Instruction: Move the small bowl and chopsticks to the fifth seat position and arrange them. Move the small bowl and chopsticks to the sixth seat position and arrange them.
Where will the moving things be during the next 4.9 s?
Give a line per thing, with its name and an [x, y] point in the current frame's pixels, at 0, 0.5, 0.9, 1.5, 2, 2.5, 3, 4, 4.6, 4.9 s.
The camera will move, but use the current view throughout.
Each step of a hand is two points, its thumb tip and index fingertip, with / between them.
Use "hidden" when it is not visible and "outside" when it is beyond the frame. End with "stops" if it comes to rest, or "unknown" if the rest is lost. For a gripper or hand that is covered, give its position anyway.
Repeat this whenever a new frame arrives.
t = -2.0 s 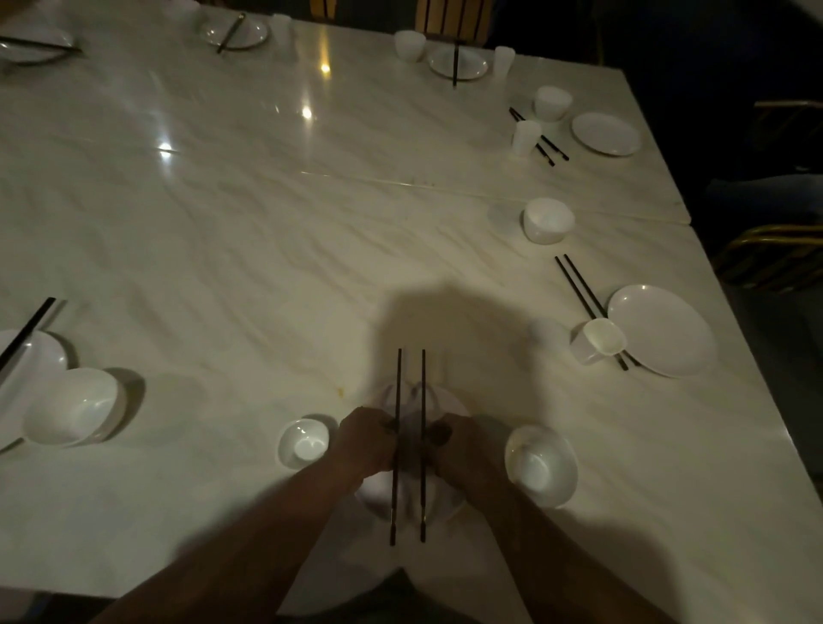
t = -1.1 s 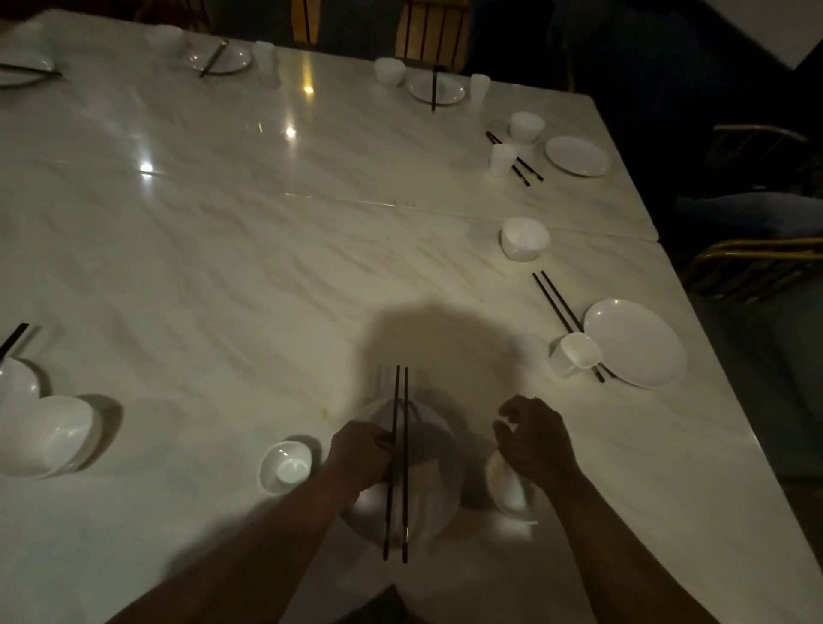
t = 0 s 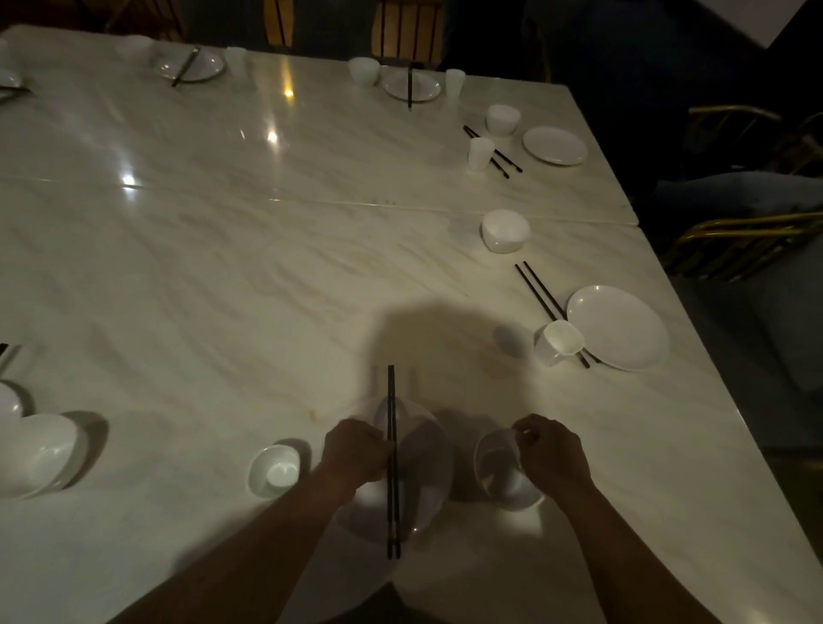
left hand: [387, 450]/[386, 454] [405, 449]/[393, 445] [402, 451]/[392, 445] [401, 448]/[390, 439] [401, 430]/[384, 428] [414, 400]/[406, 399] [506, 378]/[503, 371] [598, 410]/[574, 395] [668, 414]/[628, 405] [666, 412]/[623, 404]
right hand: [521, 431]/[513, 429] [522, 433]/[513, 431] [522, 434]/[512, 432] [523, 436]/[511, 432] [519, 435]/[513, 433] [525, 435]/[521, 429] [622, 433]/[617, 430] [714, 380]/[705, 381] [700, 322]/[699, 324] [693, 301]/[690, 304]

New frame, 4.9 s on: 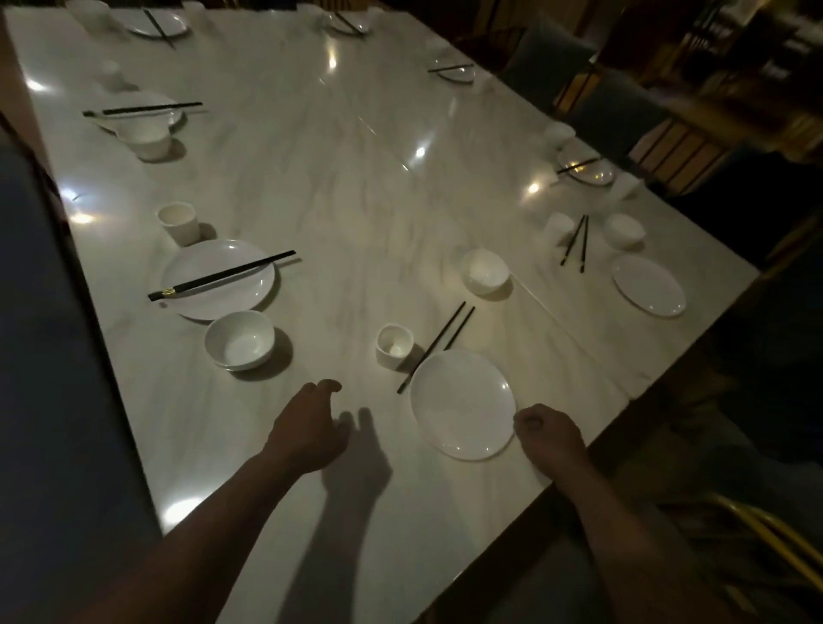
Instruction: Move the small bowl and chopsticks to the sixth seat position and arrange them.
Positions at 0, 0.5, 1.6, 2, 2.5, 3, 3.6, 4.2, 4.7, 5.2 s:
small white cup: [393, 345] [393, 345] [387, 357] [398, 426] [403, 449] [406, 440] [405, 444] [412, 441] stops
small white bowl: [485, 272] [485, 272] [490, 276] [520, 335] [531, 359] stops
black chopstick: [432, 347] [432, 347] [432, 347] [432, 347] [432, 347] [432, 347] [432, 347] [432, 347] [432, 347] [419, 323]
left hand: [350, 417]/[338, 381] [383, 386]/[359, 347] [406, 368]/[388, 338] [423, 446]/[394, 398] [425, 473]/[396, 428] [423, 464]/[398, 419] [420, 469]/[395, 423] [454, 441]/[401, 397] [429, 332]/[420, 332] [420, 317]/[420, 321]
right hand: [519, 424]/[512, 423] [505, 363]/[506, 353] [490, 297]/[494, 248] [535, 362]/[504, 303] [546, 387]/[511, 329] [548, 383]/[513, 325] [545, 382]/[509, 325] [535, 365]/[504, 320] [486, 322]/[488, 331] [451, 329]/[457, 340]

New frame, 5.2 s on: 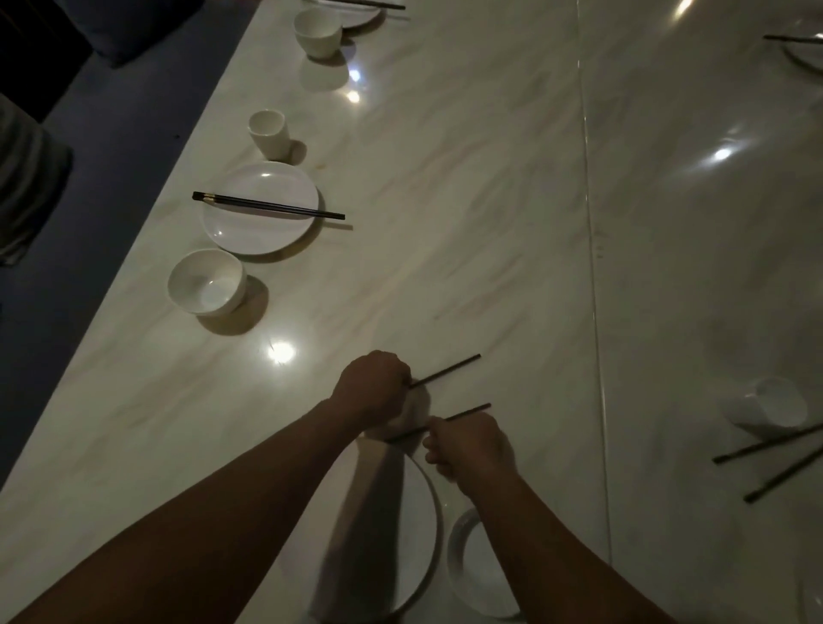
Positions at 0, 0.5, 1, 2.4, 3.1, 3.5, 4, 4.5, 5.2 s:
black chopstick: [406, 386] [376, 351] [333, 399] [354, 516] [350, 522] [357, 519] stops
black chopstick: [419, 430] [431, 386] [426, 402] [366, 527] [363, 529] [362, 522] [357, 525] [362, 525] [363, 521]
left hand: [400, 383]/[405, 384] [371, 354]/[376, 347] [330, 397]/[330, 385] [356, 506]/[353, 492] [377, 511]/[351, 473] [375, 511]/[361, 487] [372, 518]/[354, 491] [372, 522]/[355, 494] [366, 519]/[357, 491]
right hand: [433, 424]/[431, 442] [455, 373]/[449, 380] [429, 380]/[434, 359] [360, 522]/[365, 509] [464, 541]/[492, 502] [466, 547]/[498, 506] [470, 547]/[497, 507] [474, 553]/[498, 509] [477, 558]/[498, 511]

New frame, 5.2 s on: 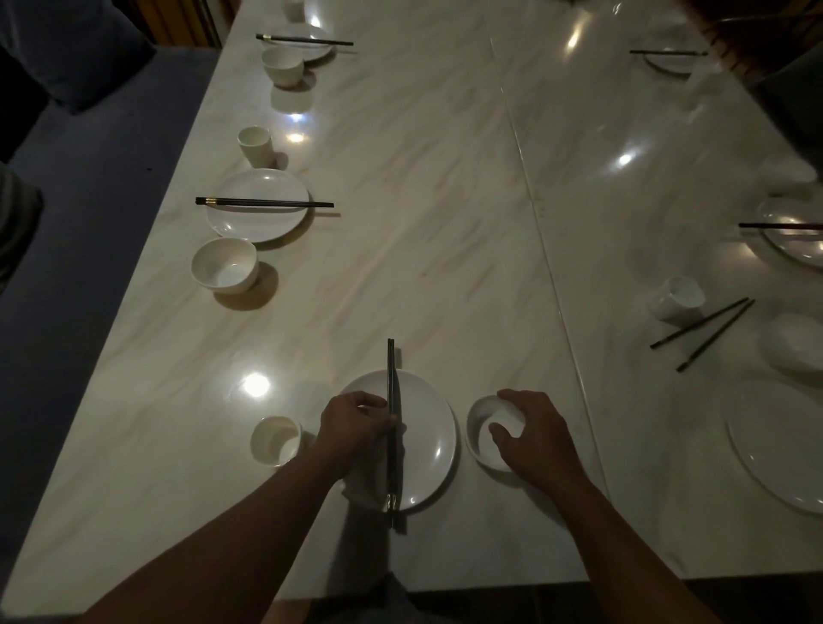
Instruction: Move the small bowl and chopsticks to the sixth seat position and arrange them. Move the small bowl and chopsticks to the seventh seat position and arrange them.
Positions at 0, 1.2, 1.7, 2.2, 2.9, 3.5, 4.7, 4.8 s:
black chopstick: [390, 431] [392, 414] stops
small white cup: [676, 300] [676, 300] [676, 300] [676, 300] [702, 332] [729, 455] [724, 458] [740, 455]
small white bowl: [791, 342] [791, 342] [791, 342] [791, 342] [818, 356] outside outside outside
left hand: [399, 423]/[386, 407] [392, 375]/[385, 373] [549, 337]/[542, 328] [718, 330]/[697, 279] [721, 356]/[720, 304] [764, 484]/[743, 430] [759, 492]/[735, 428] [791, 484]/[737, 415]
right hand: [492, 429]/[501, 394] [541, 423]/[543, 403] [682, 372]/[676, 362] [785, 356]/[802, 306] outside/[809, 322] outside outside outside

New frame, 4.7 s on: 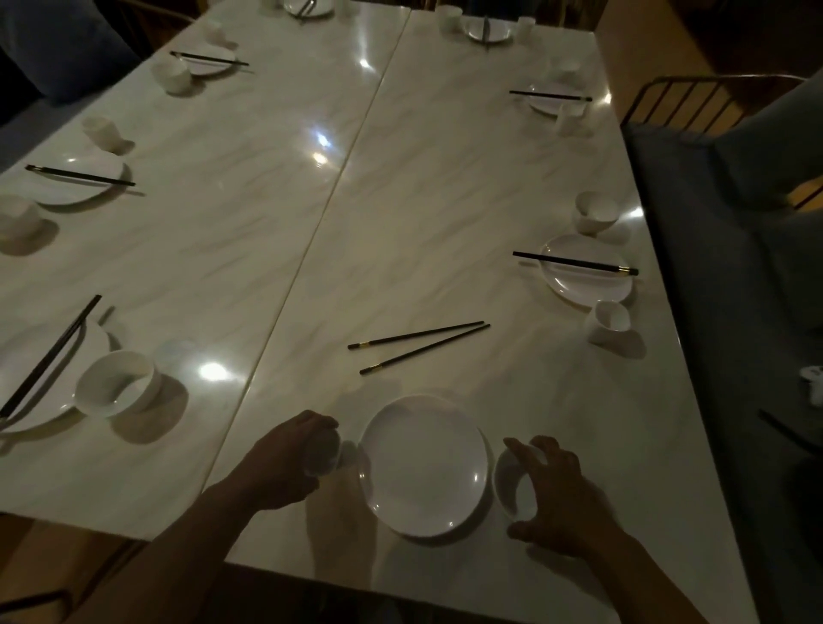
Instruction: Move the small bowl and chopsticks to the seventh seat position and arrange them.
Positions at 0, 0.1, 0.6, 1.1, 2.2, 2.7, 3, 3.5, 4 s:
black chopstick: [415, 335] [415, 335] [415, 335] [419, 329] [422, 461] [417, 453] stops
black chopstick: [424, 349] [424, 349] [424, 349] [434, 347] [482, 409] [463, 434] [439, 450] [425, 457] [423, 453]
left hand: [325, 488]/[338, 424] [341, 482]/[341, 410] [367, 330]/[368, 323] [399, 329]/[406, 328] [427, 473]/[422, 455] [418, 461]/[413, 442] [403, 437]/[397, 416] [340, 435]/[343, 414] [342, 438]/[345, 415]
right hand: [503, 534]/[509, 434] [496, 517]/[517, 426] [423, 350]/[427, 366] [431, 345]/[430, 357] [479, 416]/[483, 405] [458, 440]/[464, 427] [435, 455]/[442, 440] [419, 466]/[424, 454] [403, 455]/[430, 447]

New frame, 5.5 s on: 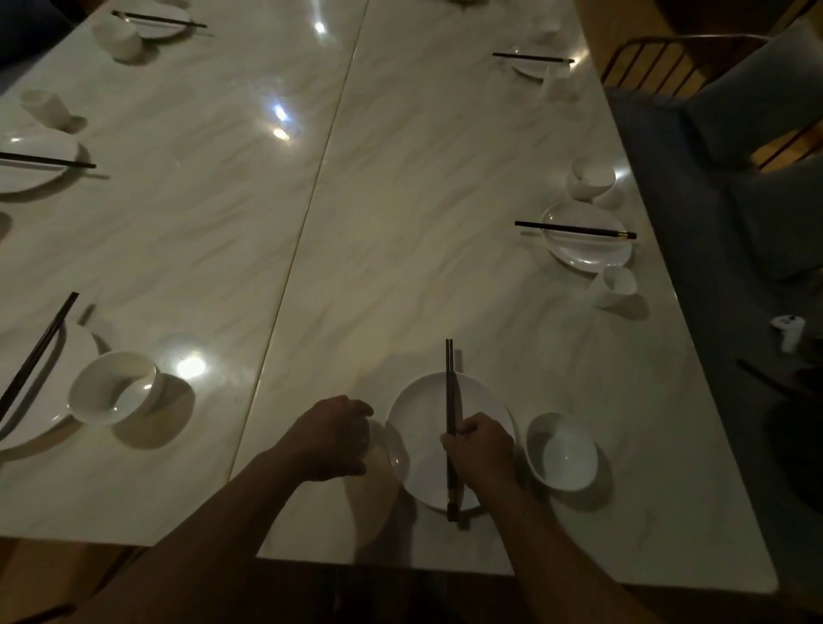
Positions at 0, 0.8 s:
right hand: [444, 436]/[456, 432] [463, 414]/[469, 411]

